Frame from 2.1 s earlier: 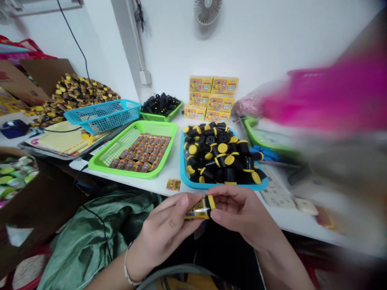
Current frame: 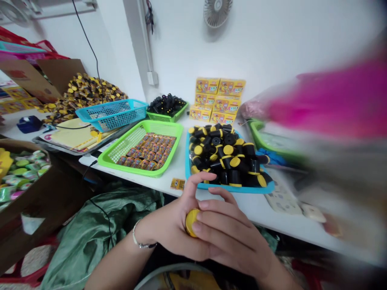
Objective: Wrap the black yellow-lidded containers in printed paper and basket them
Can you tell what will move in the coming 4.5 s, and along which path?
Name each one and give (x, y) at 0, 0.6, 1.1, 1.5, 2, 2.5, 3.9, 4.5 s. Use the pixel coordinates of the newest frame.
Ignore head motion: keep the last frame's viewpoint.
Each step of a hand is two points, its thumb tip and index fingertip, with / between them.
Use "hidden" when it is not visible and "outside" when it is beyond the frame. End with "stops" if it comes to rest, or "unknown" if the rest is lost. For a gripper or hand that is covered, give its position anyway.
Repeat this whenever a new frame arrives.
black container with yellow lid: (193, 222) (160, 146) hidden hidden hidden hidden hidden hidden
black container with yellow lid: hidden hidden hidden hidden (219, 182) (231, 191) (208, 209) (201, 207)
yellow printed paper sleeve: (178, 184) (178, 184) (178, 184) (178, 185) (178, 185) (180, 190) (205, 218) (196, 206)
left hand: (217, 256)/(220, 185) (170, 153)/(165, 153) (155, 145)/(155, 142) (181, 188)/(182, 186) (169, 193)/(182, 187) (175, 190)/(180, 191) (203, 220)/(181, 164) (203, 218)/(186, 176)

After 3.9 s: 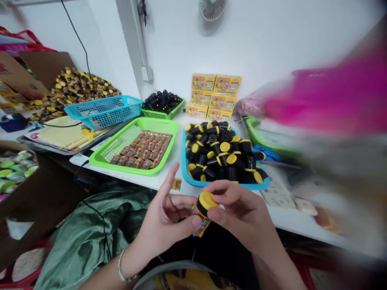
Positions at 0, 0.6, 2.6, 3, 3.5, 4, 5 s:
black container with yellow lid: (205, 208) (198, 206) (191, 225) (175, 183) hidden hidden hidden
yellow printed paper sleeve: (200, 222) (191, 207) hidden (164, 189) hidden hidden hidden
yellow printed paper sleeve: hidden hidden (172, 185) (172, 185) (172, 185) (180, 190) (196, 200)
left hand: (200, 219)/(177, 162) (200, 217)/(181, 174) (221, 263)/(224, 183) (187, 181)/(183, 175) (146, 141)/(145, 138) (179, 193)/(181, 188) (194, 200)/(184, 175)
right hand: (207, 209)/(219, 209) (206, 212)/(205, 193) (201, 237)/(190, 232) (202, 209)/(202, 196) (217, 184)/(213, 175) (183, 171)/(189, 176) (227, 192)/(231, 176)

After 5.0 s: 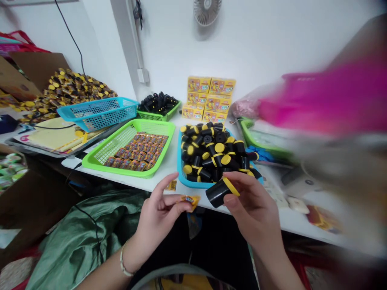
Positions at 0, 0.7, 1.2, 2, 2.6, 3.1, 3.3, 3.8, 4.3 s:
black container with yellow lid: (221, 192) (207, 200) (197, 202) (198, 197) (185, 207) (187, 216) (187, 217) (184, 222) (125, 131)
yellow printed paper sleeve: (190, 201) (193, 211) (184, 207) (191, 199) (184, 214) hidden hidden hidden hidden
left hand: (188, 201)/(178, 177) (191, 217)/(163, 171) (197, 217)/(161, 167) (190, 214)/(182, 193) (210, 225)/(194, 174) (213, 242)/(207, 178) (211, 241)/(207, 176) (212, 257)/(205, 180) (135, 136)/(132, 135)
right hand: (220, 192)/(224, 176) (206, 201)/(208, 182) (200, 210)/(202, 189) (198, 201)/(202, 195) (190, 219)/(185, 199) (188, 234)/(186, 214) (187, 236)/(181, 218) (199, 244)/(183, 231) (213, 193)/(211, 183)

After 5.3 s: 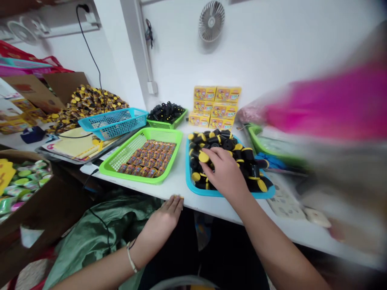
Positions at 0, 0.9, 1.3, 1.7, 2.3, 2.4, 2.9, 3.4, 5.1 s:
black container with yellow lid: (206, 159) (224, 200) (214, 206) (201, 213) (198, 199) (204, 208) (199, 221) (204, 222) hidden
yellow printed paper sleeve: (181, 198) (208, 212) (197, 214) (196, 216) (193, 202) (206, 214) (199, 227) hidden hidden
left hand: (169, 212)/(185, 201) (204, 211)/(205, 199) (210, 221)/(204, 206) (209, 219)/(205, 204) (202, 206)/(180, 174) (203, 205)/(184, 174) (219, 234)/(215, 185) (226, 248)/(209, 174) unknown
right hand: (204, 161)/(201, 151) (225, 199)/(223, 185) (208, 218)/(217, 194) (206, 220)/(213, 206) (200, 227)/(206, 199) (204, 222)/(204, 196) (205, 237)/(205, 212) (215, 241)/(205, 229) (349, 237)/(375, 235)

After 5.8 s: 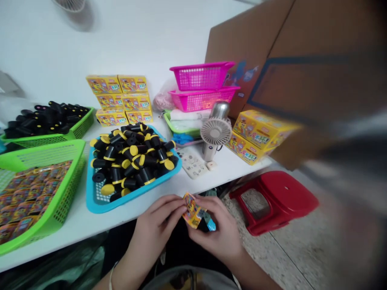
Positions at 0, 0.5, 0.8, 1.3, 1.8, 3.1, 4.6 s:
stack of printed paper sleeves: (193, 211) (205, 199) (215, 194) (226, 194) (230, 183) (199, 184) (173, 233)
left hand: (181, 209)/(187, 204) (191, 199)/(194, 203) (202, 191)/(200, 191) (206, 198)/(208, 196) (206, 198)/(211, 201) (198, 182)/(192, 176) (179, 229)/(176, 215)
right hand: (195, 221)/(193, 203) (206, 209)/(202, 190) (212, 206)/(214, 186) (219, 209)/(230, 187) (220, 195)/(233, 183) (220, 160)/(219, 156) (186, 232)/(181, 224)

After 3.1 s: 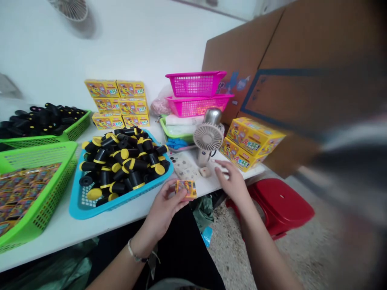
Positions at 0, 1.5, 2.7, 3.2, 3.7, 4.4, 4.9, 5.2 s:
black container with yellow lid: hidden hidden hidden hidden hidden (129, 177) (111, 183) (92, 214)
stack of printed paper sleeves: (186, 189) (159, 238) (91, 249) (50, 262) (66, 220) (55, 225) stops
small bundle of printed paper sleeves: hidden (212, 176) (215, 173) hidden hidden (173, 189) stops
yellow printed paper sleeve: hidden hidden hidden hidden hidden hidden (55, 250) (77, 248)
left hand: (187, 187)/(182, 181) (162, 238)/(162, 222) (88, 248)/(92, 233) (44, 264)/(53, 248) (54, 230)/(62, 221) (58, 242)/(82, 221) (41, 256)/(52, 232) (77, 249)/(65, 256)
right hand: (211, 166)/(211, 161) (168, 240)/(166, 232) (214, 160)/(216, 158) (59, 265)/(59, 254) (64, 238)/(58, 234) (123, 174)/(120, 165) (114, 186)/(110, 168) (105, 217)/(90, 202)

